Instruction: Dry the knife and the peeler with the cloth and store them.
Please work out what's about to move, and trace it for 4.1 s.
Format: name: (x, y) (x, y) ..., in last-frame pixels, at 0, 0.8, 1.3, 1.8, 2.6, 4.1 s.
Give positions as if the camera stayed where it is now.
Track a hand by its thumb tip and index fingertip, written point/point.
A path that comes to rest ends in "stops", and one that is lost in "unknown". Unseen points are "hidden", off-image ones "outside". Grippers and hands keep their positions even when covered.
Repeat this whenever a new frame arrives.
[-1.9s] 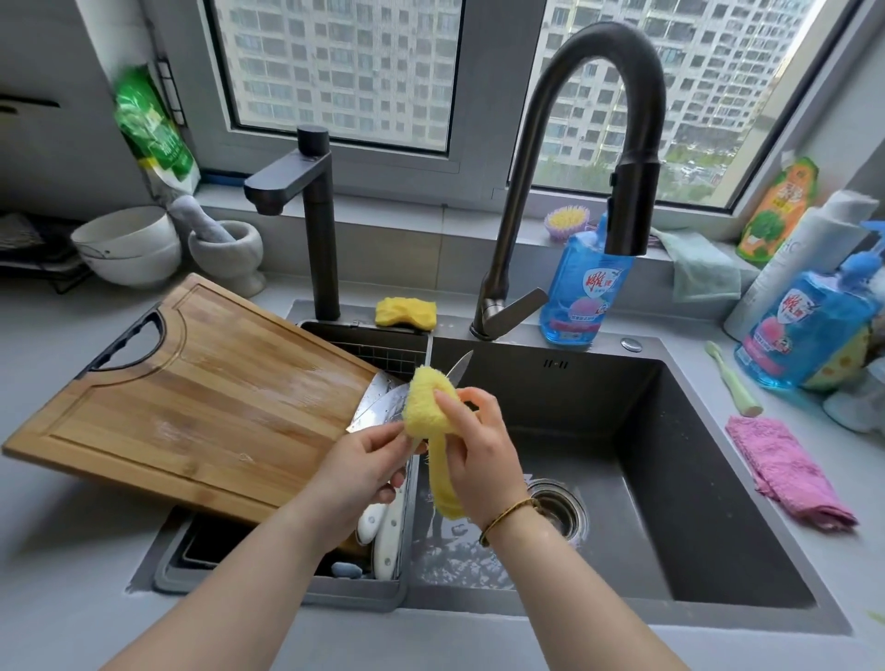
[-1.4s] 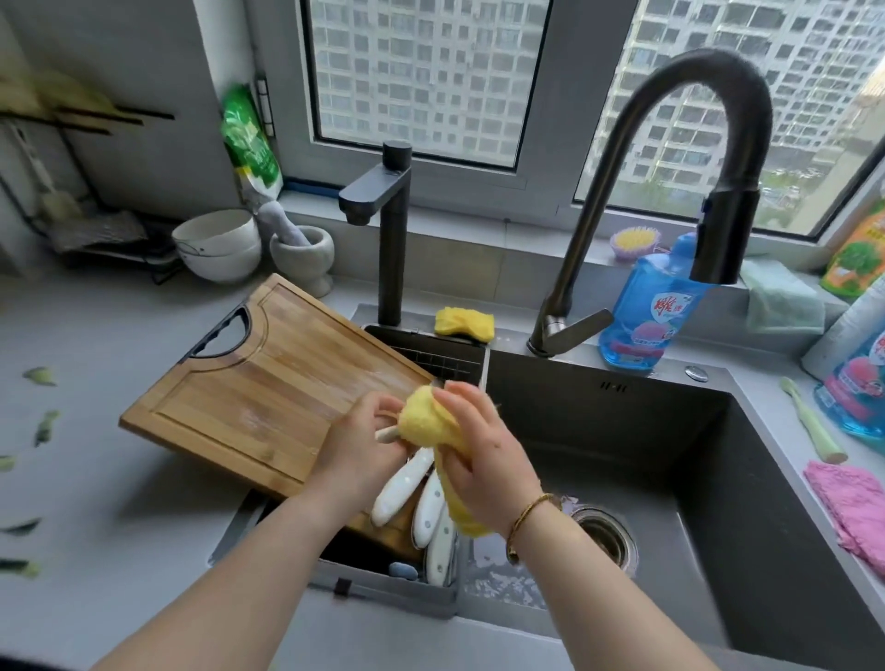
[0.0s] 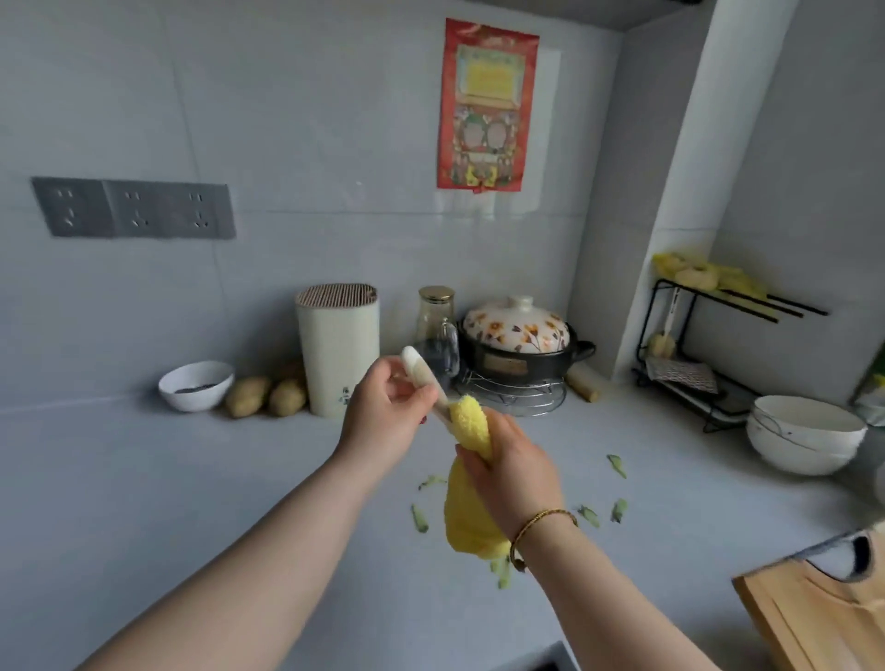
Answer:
yellow cloth: (470, 484) (425, 374) (428, 385) (432, 393) (495, 423) outside
small cream-handled paring knife: (434, 393) (339, 230) (359, 258) (365, 272) (360, 263) hidden
left hand: (434, 382)/(426, 366) (327, 217)/(321, 202) (350, 250)/(351, 226) (361, 273)/(357, 260) (458, 322)/(467, 316) outside
right hand: (457, 432)/(463, 397) (428, 356)/(419, 329) (431, 369)/(423, 345) (434, 379)/(425, 356) (503, 393)/(505, 390) outside

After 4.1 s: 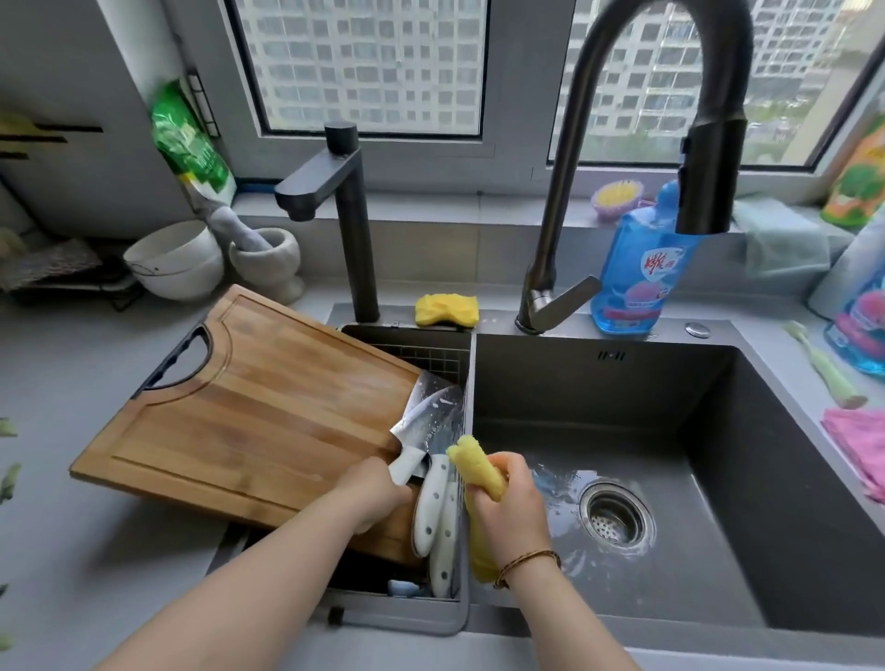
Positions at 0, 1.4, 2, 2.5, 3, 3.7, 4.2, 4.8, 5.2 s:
yellow cloth: (476, 491) (458, 323) (483, 344) (491, 346) (377, 363) (421, 354) (459, 317) (345, 359) (457, 341)
white-handled chef's knife: (413, 443) (371, 378) (373, 376) (360, 376) (350, 381) (335, 346) (342, 357) (387, 344) (357, 371)
left hand: (404, 486)/(386, 489) (348, 449)/(343, 432) (349, 433)/(349, 411) (335, 410)/(351, 419) (332, 390)/(365, 412) (300, 367)/(347, 384) (299, 365)/(343, 407) (340, 407)/(337, 379) (321, 406)/(320, 368)
right hand: (470, 476)/(474, 460) (463, 285)/(467, 279) (507, 303)/(512, 304) (514, 304)/(521, 303) (375, 365)/(379, 335) (417, 322)/(419, 295) (458, 283)/(457, 254) (355, 376)/(340, 345) (464, 329)/(459, 301)

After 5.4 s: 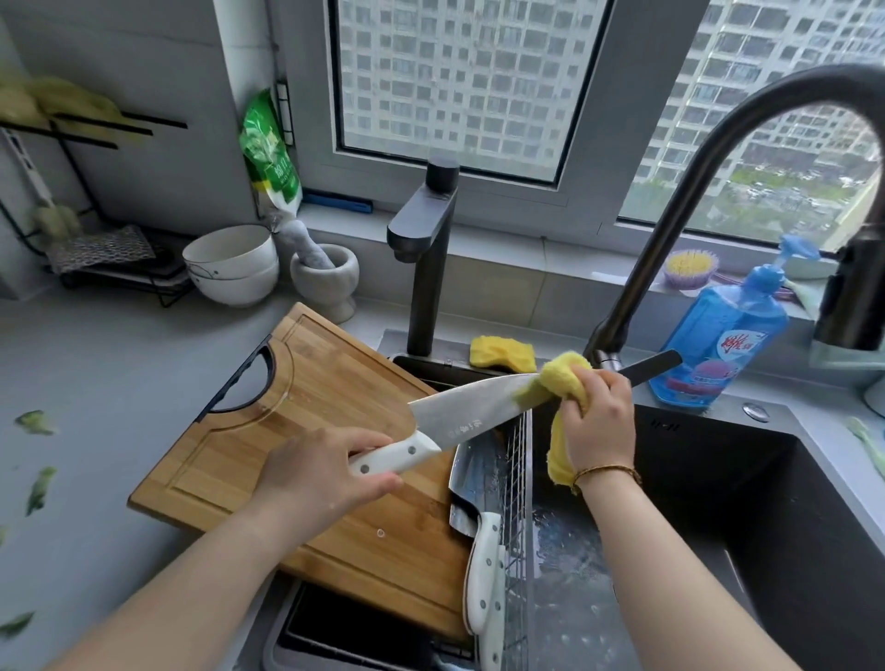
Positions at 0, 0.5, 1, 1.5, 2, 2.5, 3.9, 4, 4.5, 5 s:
yellow cloth: (561, 401) (417, 444) (375, 400) outside hidden hidden hidden outside outside outside
white-handled chef's knife: (445, 425) (452, 418) (322, 437) outside hidden hidden hidden hidden hidden hidden
left hand: (407, 462)/(403, 420) (399, 463)/(388, 429) (323, 575)/(347, 406) outside unknown
right hand: (570, 388)/(572, 360) (384, 484)/(411, 413) (339, 421)/(366, 356) outside unknown

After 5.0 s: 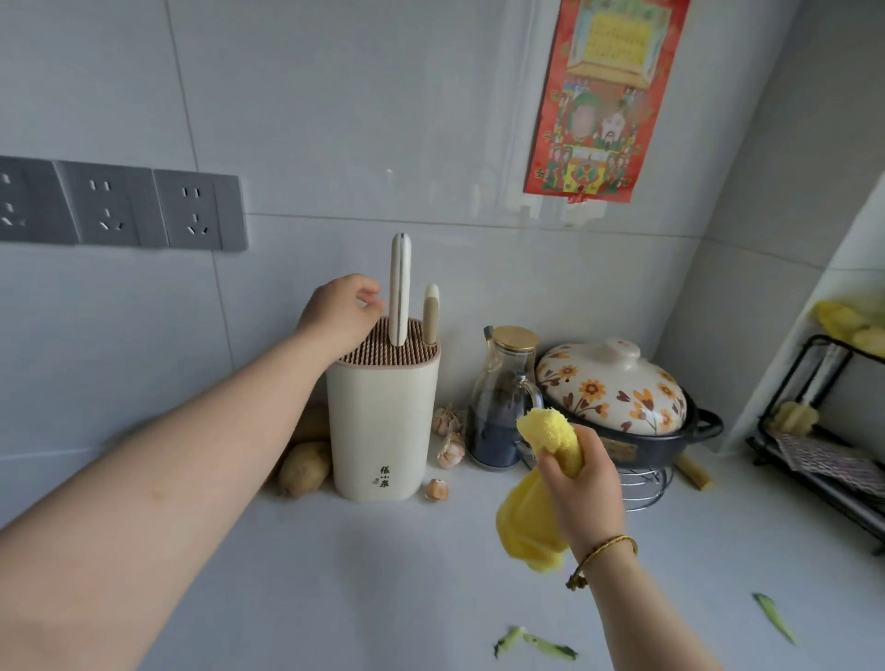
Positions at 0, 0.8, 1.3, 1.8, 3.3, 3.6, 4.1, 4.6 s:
left hand: (376, 293)/(377, 281) outside unknown
right hand: (536, 448)/(542, 429) outside unknown

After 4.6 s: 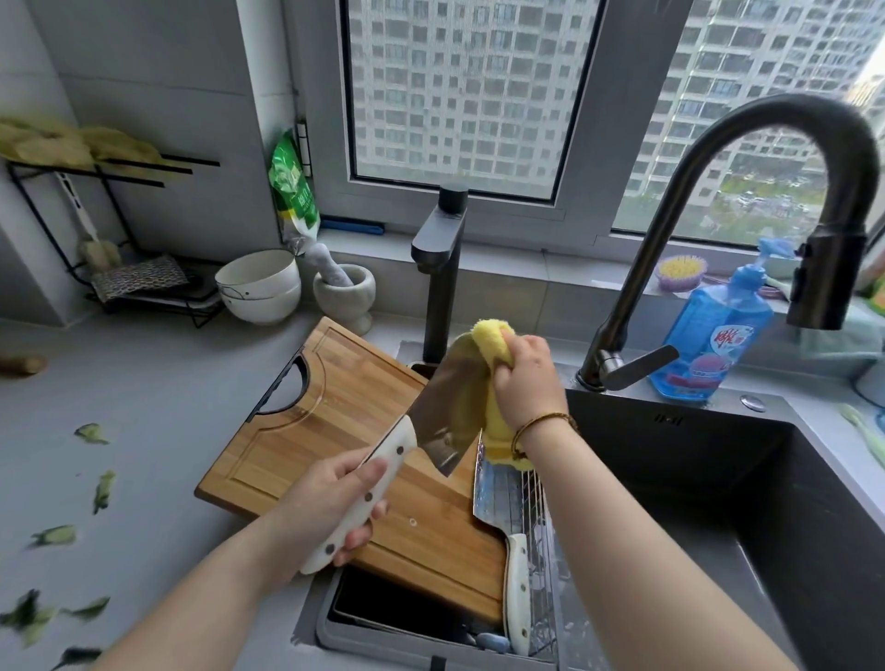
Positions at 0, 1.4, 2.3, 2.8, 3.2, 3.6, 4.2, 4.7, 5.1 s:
yellow cloth: (495, 387) (519, 407) (482, 403) (472, 413) (392, 412) (271, 406) outside hidden outside
white-handled cleaver: (429, 422) (428, 414) (401, 421) (392, 422) (364, 409) (218, 425) hidden hidden hidden
left hand: (393, 455)/(409, 447) (386, 444)/(402, 440) (365, 456)/(365, 418) (352, 448)/(342, 416) (361, 422)/(352, 387) (208, 461)/(208, 410) unknown
right hand: (499, 352)/(496, 317) (528, 366)/(519, 335) (483, 390)/(476, 346) (473, 414)/(469, 378) (365, 496)/(382, 401) (270, 452)/(266, 403) outside unknown

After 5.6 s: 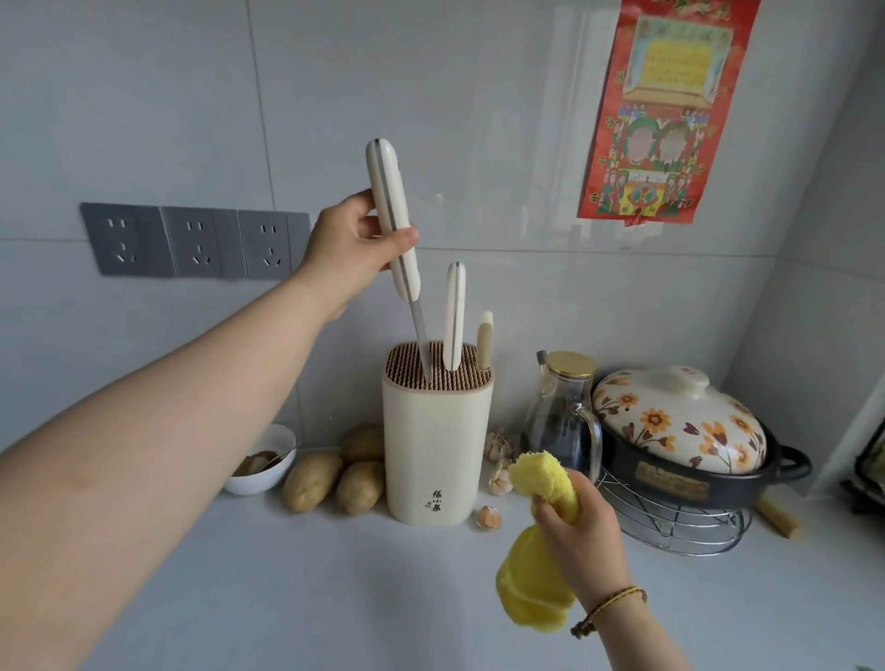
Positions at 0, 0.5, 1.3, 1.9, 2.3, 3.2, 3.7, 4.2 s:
yellow cloth: (536, 542) (532, 544) (532, 546) (552, 556) outside hidden hidden hidden
white-handled cleaver: (409, 284) (408, 288) (426, 315) (426, 322) (426, 322) hidden hidden hidden
left hand: (413, 231)/(406, 208) (416, 236)/(408, 211) (440, 317)/(431, 293) (407, 310)/(404, 308) (559, 442)/(572, 458) unknown
right hand: (531, 497)/(531, 476) (527, 500)/(524, 479) (524, 509)/(526, 490) (546, 506)/(548, 495) (715, 646)/(723, 657) unknown

